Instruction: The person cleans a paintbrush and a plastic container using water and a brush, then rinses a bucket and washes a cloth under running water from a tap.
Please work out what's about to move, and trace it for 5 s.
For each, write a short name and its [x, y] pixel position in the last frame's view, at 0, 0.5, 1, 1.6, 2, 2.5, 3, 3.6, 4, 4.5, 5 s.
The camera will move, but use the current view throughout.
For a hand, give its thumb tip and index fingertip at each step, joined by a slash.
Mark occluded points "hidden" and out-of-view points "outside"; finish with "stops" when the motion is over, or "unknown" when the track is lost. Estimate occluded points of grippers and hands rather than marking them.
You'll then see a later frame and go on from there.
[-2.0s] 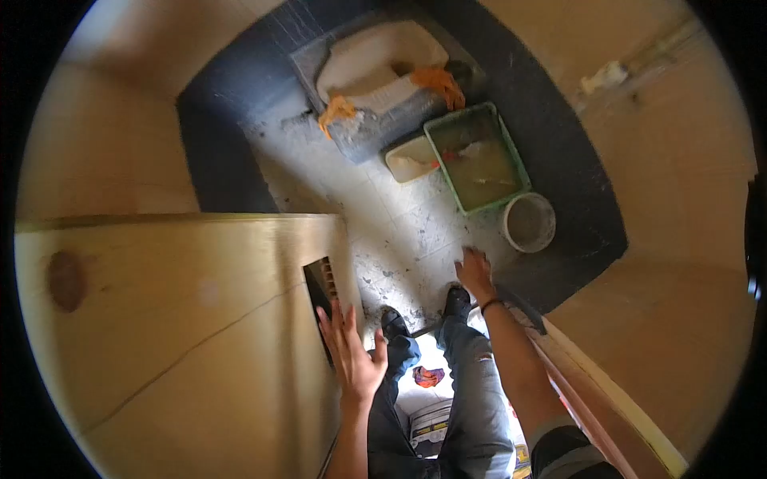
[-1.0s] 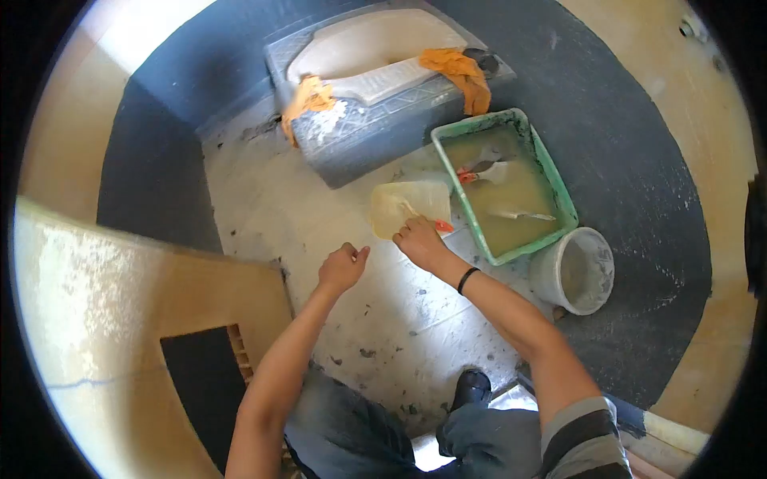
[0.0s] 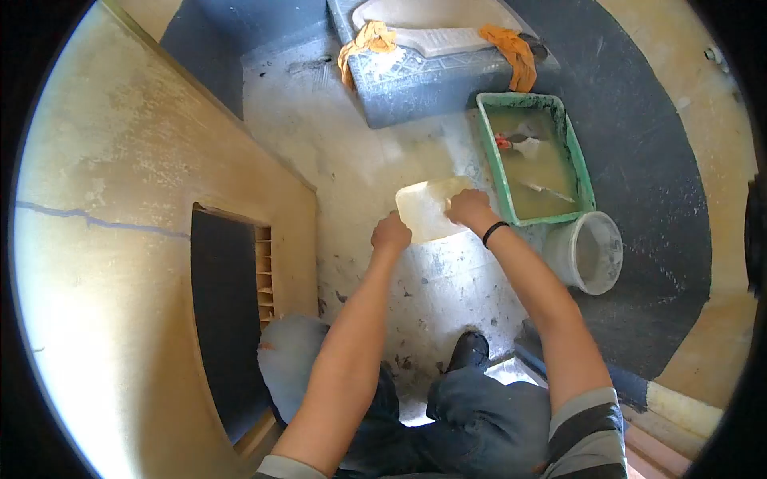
pale yellow plastic container: [431, 208] [385, 197] [400, 213] [422, 220] [408, 224] hidden hidden hidden [376, 236] [435, 252] [453, 203]
paintbrush with orange-tipped handle: [452, 206] [438, 187] [458, 197] [482, 210] [447, 228] hidden hidden hidden hidden hidden hidden
left hand: [402, 226]/[398, 221] [410, 236]/[406, 233] stops
right hand: [448, 215]/[457, 209] [456, 202]/[457, 202] [432, 226]/[433, 224] [465, 206]/[468, 204] [441, 221]/[444, 216] [449, 206]/[452, 204] [441, 212]/[445, 210] [444, 220]/[446, 218] [433, 231]/[433, 227] [452, 221]/[452, 217] [431, 230]/[432, 226]

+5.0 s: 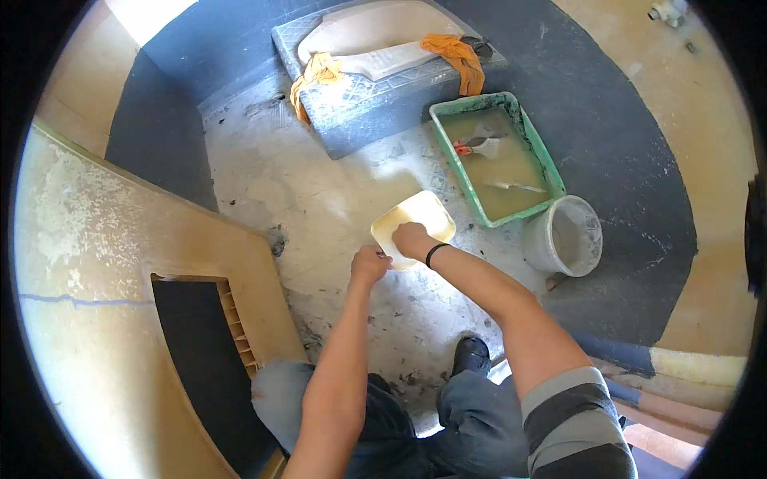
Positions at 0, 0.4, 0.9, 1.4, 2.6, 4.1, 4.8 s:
paintbrush with orange-tipped handle: hidden [405, 226] [455, 225] hidden [439, 212] [444, 225] [417, 233]
left hand: [391, 259]/[388, 256] [386, 256]/[384, 252] [391, 257]/[387, 254] [391, 257]/[389, 255] [391, 232]/[370, 225] [390, 218]/[411, 223] [406, 210]/[413, 216]
right hand: [408, 245]/[408, 241] [399, 230]/[404, 222] [419, 230]/[428, 225] [425, 231]/[423, 223] [419, 211]/[419, 207] [436, 236]/[432, 230] [434, 245]/[429, 225]

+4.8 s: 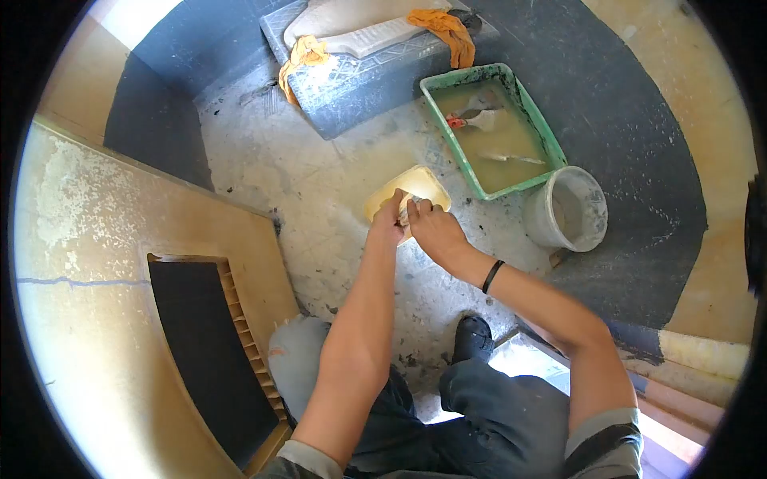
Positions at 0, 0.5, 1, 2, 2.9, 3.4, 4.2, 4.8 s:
pale yellow plastic container: [410, 194] [410, 194] [410, 194] [410, 194] [410, 194] [410, 194] [406, 204] [383, 197]
paintbrush with orange-tipped handle: [407, 212] [422, 192] [396, 223] [418, 199] [402, 217] [396, 225] [431, 171] [440, 163]
left hand: [398, 190]/[407, 195] [373, 198]/[394, 204] [393, 203]/[399, 204] [400, 168]/[406, 172] [424, 224]/[412, 219] [391, 253]/[389, 242] [418, 229]/[410, 226] [374, 204]/[370, 200]
right hand: [425, 224]/[419, 203] [435, 201]/[434, 195] [403, 225]/[406, 221] [421, 196]/[419, 208] [424, 203]/[424, 202] [408, 225]/[409, 221] [448, 174]/[450, 173] [458, 168]/[456, 164]

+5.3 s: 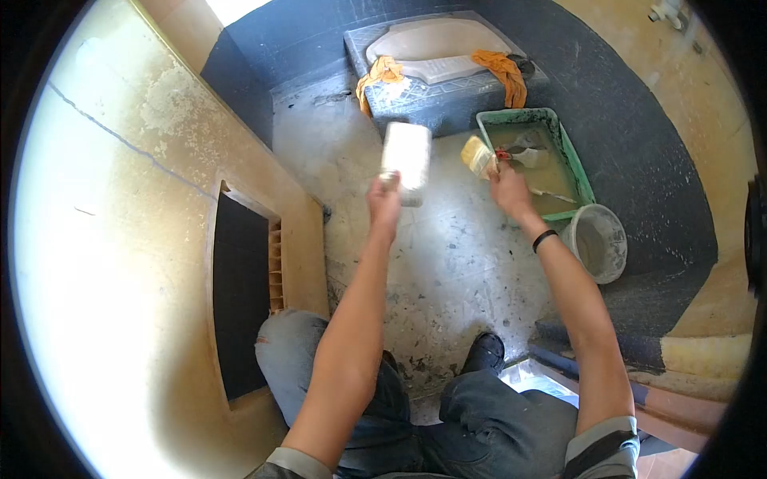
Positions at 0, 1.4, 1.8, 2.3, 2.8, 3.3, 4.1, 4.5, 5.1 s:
pale yellow plastic container: [406, 162] [445, 232] [452, 182] [484, 147] [580, 110] [539, 138] [524, 161] [529, 179] [532, 175]
paintbrush with orange-tipped handle: [485, 164] [457, 215] [459, 190] [507, 138] [599, 108] [550, 138] [551, 157] [512, 156] [556, 167]
left hand: [388, 178]/[388, 174] [429, 248]/[431, 252] [432, 197]/[429, 205] [467, 144]/[440, 146] [561, 100]/[541, 103] [516, 123]/[506, 122] [498, 149]/[496, 157] [502, 156]/[503, 159] [510, 164]/[504, 155]
right hand: [491, 177]/[496, 171] [465, 225]/[466, 225] [471, 192]/[479, 194] unknown

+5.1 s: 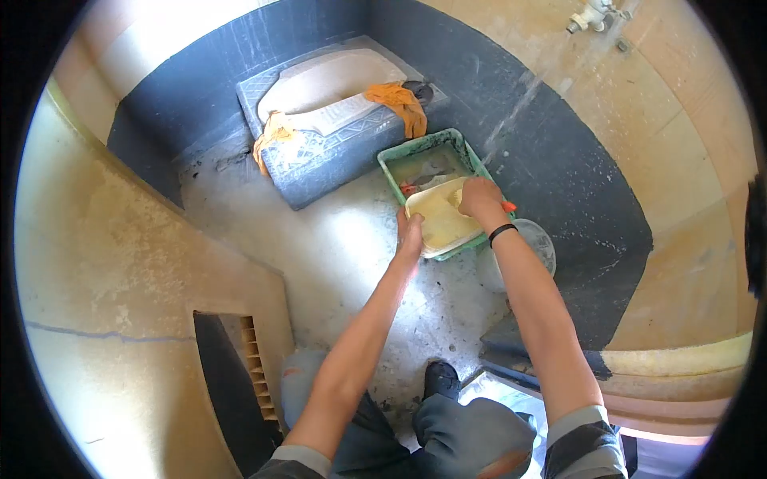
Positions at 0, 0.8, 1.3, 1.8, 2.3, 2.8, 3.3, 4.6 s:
pale yellow plastic container: [443, 217] [427, 198] [446, 210] [452, 206] [441, 221] [420, 179] [417, 182] [453, 185]
paintbrush with orange-tipped handle: [467, 200] [465, 177] [445, 204] [474, 185] [453, 225] [476, 167] [465, 153] [482, 189]
left hand: [420, 215]/[412, 202] [408, 203]/[393, 200] [429, 209]/[414, 196] [423, 208]/[417, 196] [417, 213]/[401, 206] [383, 166]/[352, 142] [371, 186]/[379, 138] [363, 195]/[390, 160]
right hand: [467, 202]/[472, 194] [462, 178]/[463, 180] [457, 211]/[454, 206] [481, 175]/[480, 173] [461, 225]/[462, 222] [470, 161]/[463, 160] [465, 155]/[464, 163] [485, 190]/[477, 183]

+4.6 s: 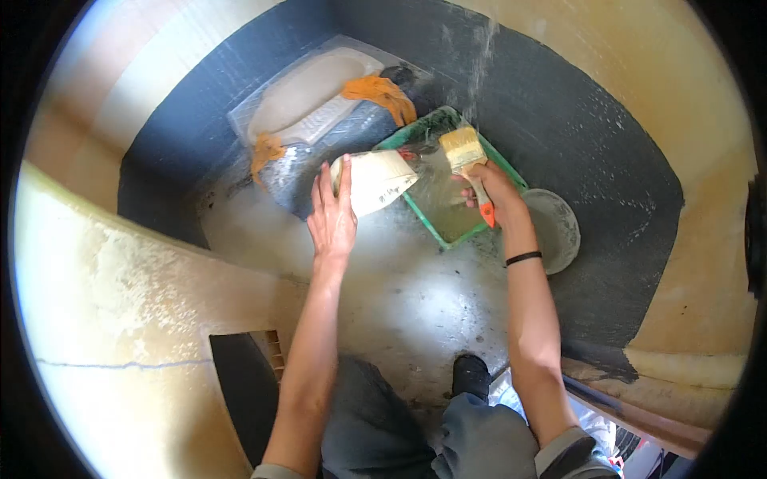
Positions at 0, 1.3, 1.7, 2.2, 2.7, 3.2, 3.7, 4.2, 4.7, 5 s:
pale yellow plastic container: [376, 181] [397, 261] [397, 261] [397, 261] [397, 261] [397, 261] [344, 306] [278, 214] [349, 333] [313, 391]
paintbrush with orange-tipped handle: [470, 166] [471, 166] [469, 170] [448, 170] [386, 81] [383, 195] [430, 231] [512, 29] [410, 203] [393, 250]
left hand: [342, 200]/[355, 159] [470, 130]/[467, 139] [472, 128]/[465, 148] [428, 130]/[430, 143] [347, 226]/[338, 231] [346, 276]/[338, 270] [363, 268]/[359, 262] [310, 198]/[282, 172] [321, 218]/[288, 213] [330, 232]/[314, 240]
right hand: [472, 167]/[464, 161] [480, 154]/[474, 159] [475, 161]/[473, 167] [445, 166]/[447, 164] [400, 104]/[408, 91] [391, 203]/[392, 186] [433, 239]/[443, 233] [483, 72]/[501, 74] [430, 240]/[435, 226] [425, 263]/[426, 246]

